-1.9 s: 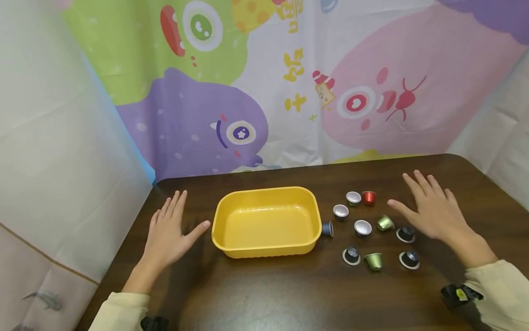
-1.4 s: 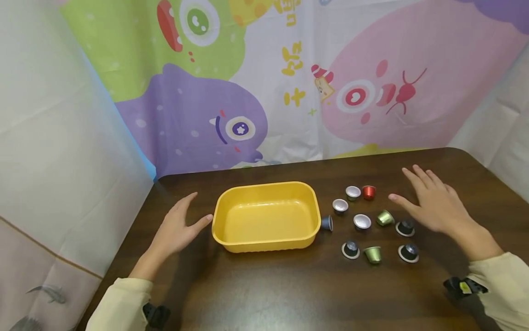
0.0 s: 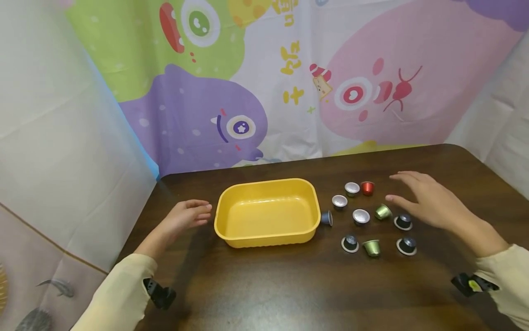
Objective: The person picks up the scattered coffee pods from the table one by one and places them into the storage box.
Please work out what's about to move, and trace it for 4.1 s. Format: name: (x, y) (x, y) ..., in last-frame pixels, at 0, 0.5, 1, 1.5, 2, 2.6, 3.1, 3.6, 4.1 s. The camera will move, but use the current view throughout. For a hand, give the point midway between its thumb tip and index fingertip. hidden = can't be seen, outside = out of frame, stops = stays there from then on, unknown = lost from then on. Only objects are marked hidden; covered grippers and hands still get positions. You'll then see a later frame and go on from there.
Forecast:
yellow plastic storage box: (267, 213) (267, 213) (267, 213) (267, 213) (267, 213) (267, 214) (266, 220) (266, 226) (266, 232)
left hand: (211, 203) (215, 206) (217, 207) (218, 207) (220, 209) (221, 210) (219, 215) (216, 221) (214, 229)
right hand: (379, 187) (376, 197) (381, 213) (384, 229) (386, 235) (388, 241) (389, 241) (388, 240) (391, 244)

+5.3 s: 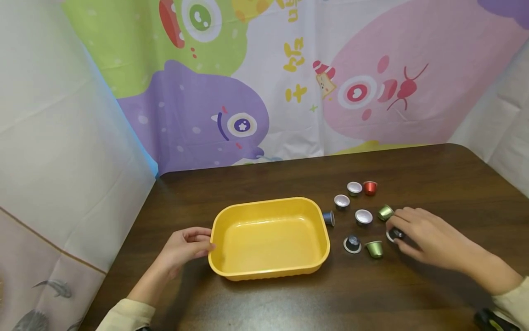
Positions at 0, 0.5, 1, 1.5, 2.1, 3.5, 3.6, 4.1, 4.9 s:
black coffee pod: (395, 234) (388, 229) (381, 224) (373, 219) (361, 214) (322, 202) (318, 202) (299, 204) (260, 204)
right hand: (382, 232) (374, 226) (370, 222) (362, 217) (352, 212) (315, 203) (311, 203) (292, 205) (256, 206)

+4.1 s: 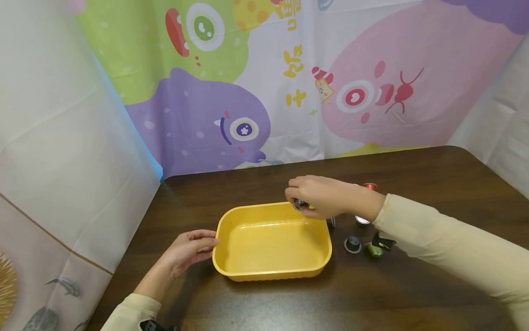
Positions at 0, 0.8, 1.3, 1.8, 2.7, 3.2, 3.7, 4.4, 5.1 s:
black coffee pod: (299, 204) (262, 205) (244, 220) (238, 231) stops
right hand: (293, 206) (257, 207) (241, 219) (237, 227) (234, 232) (237, 226) (244, 224) (261, 221) (279, 218)

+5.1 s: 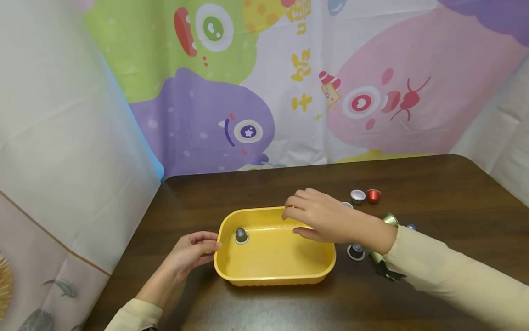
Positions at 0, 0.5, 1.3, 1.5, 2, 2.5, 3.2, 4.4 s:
green coffee pod: (376, 257) (376, 257) (376, 257) (376, 257) (376, 257) (379, 256) (379, 253) (367, 243)
right hand: (285, 222) (310, 221) (342, 231) (351, 236) (359, 247) (363, 255) (366, 253) (353, 242)

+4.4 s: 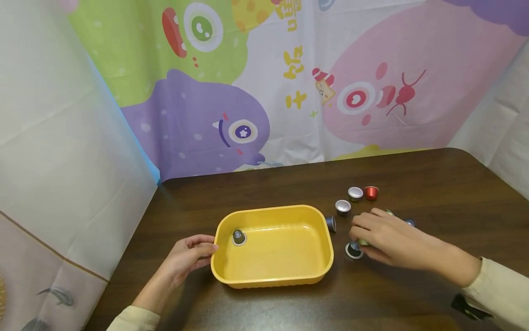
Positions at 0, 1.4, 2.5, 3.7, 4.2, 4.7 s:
green coffee pod: (364, 242) (328, 228) (306, 223) (279, 218) (265, 216) (254, 223)
right hand: (351, 241) (318, 225) (296, 221) (272, 218) (260, 216) (250, 221)

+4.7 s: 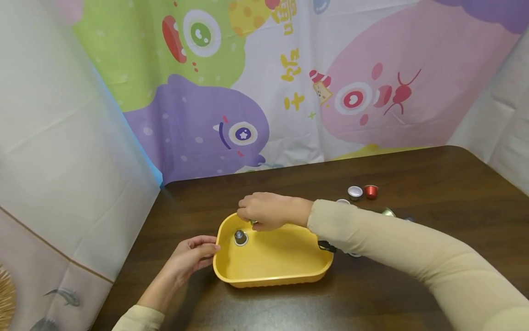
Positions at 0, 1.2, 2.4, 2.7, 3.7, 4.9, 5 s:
green coffee pod: (255, 222) hidden (250, 235) stops
right hand: (250, 221) (246, 235) (247, 232) (255, 229) (279, 225) (335, 232) (340, 234)

